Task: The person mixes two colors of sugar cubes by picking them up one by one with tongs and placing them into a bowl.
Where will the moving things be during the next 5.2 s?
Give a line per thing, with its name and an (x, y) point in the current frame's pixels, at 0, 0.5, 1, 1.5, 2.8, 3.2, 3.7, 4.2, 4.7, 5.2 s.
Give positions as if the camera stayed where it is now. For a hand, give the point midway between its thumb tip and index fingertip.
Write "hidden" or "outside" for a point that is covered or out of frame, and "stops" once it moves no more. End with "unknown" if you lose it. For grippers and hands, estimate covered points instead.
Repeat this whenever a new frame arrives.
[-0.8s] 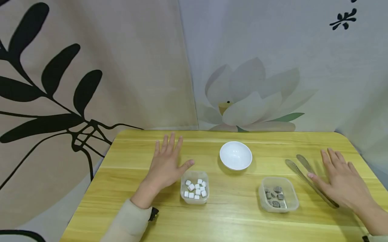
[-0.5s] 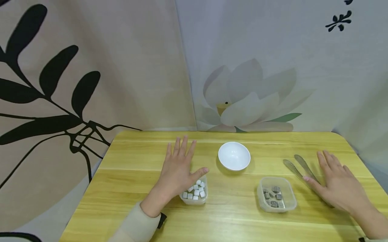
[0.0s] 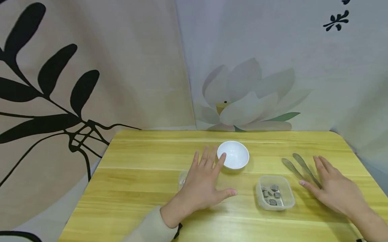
metal tongs: (305, 175) (305, 175) (305, 175) (305, 175) (312, 173) (312, 173) (315, 171) (315, 167) (318, 174) (309, 182)
left hand: (227, 172) (249, 189) (261, 192) (259, 189) (268, 192) (268, 189) (262, 189) (262, 191) (263, 191) (262, 187)
right hand: (304, 169) (303, 174) (304, 176) (306, 177) (309, 174) (311, 174) (315, 174) (318, 172) (319, 178) (308, 185)

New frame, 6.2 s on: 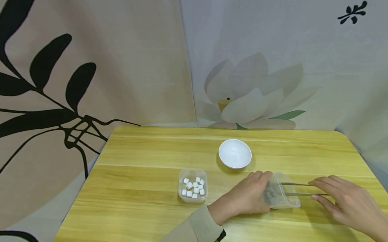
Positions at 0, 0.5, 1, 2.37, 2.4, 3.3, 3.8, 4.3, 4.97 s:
metal tongs: (301, 190) (298, 189) (296, 187) (313, 176) (313, 173) (273, 152) (300, 158) (314, 172) (323, 187)
brown sugar cube: hidden hidden hidden (284, 171) (283, 168) (229, 156) stops
right hand: (307, 192) (302, 189) (298, 189) (321, 176) (321, 175) (276, 154) (301, 160) (317, 171) (325, 188)

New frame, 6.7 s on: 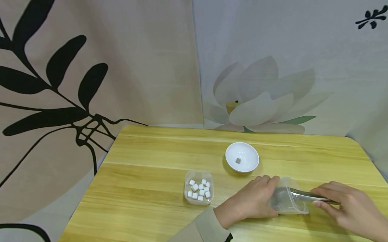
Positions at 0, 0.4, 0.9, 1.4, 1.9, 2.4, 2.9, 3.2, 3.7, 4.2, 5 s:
metal tongs: (307, 196) (324, 192) (321, 172) (290, 158) (280, 158) (313, 166) (330, 186) (321, 192) (310, 197) (305, 196) (304, 196)
brown sugar cube: hidden hidden (291, 164) (265, 154) (240, 160) stops
right hand: (306, 200) (323, 192) (325, 174) (293, 162) (282, 160) (315, 168) (333, 187) (329, 192) (316, 196) (309, 196) (313, 194)

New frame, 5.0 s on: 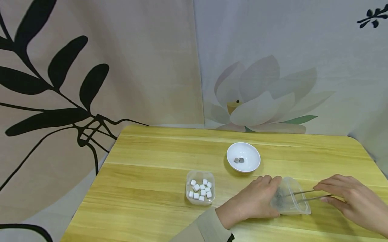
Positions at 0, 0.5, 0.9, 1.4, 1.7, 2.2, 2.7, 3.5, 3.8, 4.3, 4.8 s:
metal tongs: (306, 196) (328, 188) (318, 171) (282, 158) (289, 160) (325, 180) (323, 194) (308, 197) (308, 198) (318, 196) (332, 188)
brown sugar cube: hidden (295, 186) (287, 165) (252, 159) (245, 160) stops
right hand: (315, 194) (333, 187) (322, 171) (284, 160) (290, 160) (325, 178) (324, 195) (311, 200) (312, 201) (319, 198) (335, 189)

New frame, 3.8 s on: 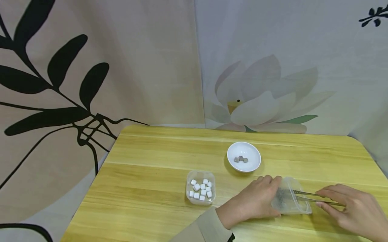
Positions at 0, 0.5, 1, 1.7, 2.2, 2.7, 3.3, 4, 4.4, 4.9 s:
metal tongs: (309, 198) (319, 196) (333, 188) (290, 156) (290, 159) (315, 175) (327, 190) (310, 192) (305, 191) (313, 192)
brown sugar cube: hidden hidden (297, 181) (262, 153) (240, 164) stops
right hand: (313, 201) (320, 198) (336, 188) (293, 160) (292, 163) (316, 178) (329, 191) (316, 193) (313, 192) (319, 193)

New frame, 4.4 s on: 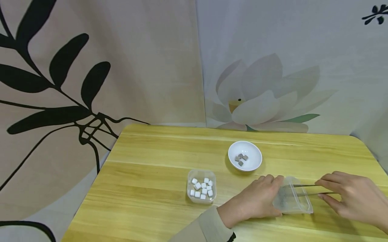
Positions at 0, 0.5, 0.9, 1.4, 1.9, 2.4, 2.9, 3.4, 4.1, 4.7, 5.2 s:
metal tongs: (306, 190) (314, 191) (328, 190) (314, 169) (283, 157) (314, 168) (331, 187) (325, 191) (309, 191) (310, 191) (324, 192)
brown sugar cube: hidden hidden (296, 185) (284, 163) (254, 157) (243, 160) stops
right hand: (314, 191) (320, 193) (332, 190) (318, 171) (286, 159) (316, 170) (334, 188) (328, 191) (312, 193) (313, 193) (323, 191)

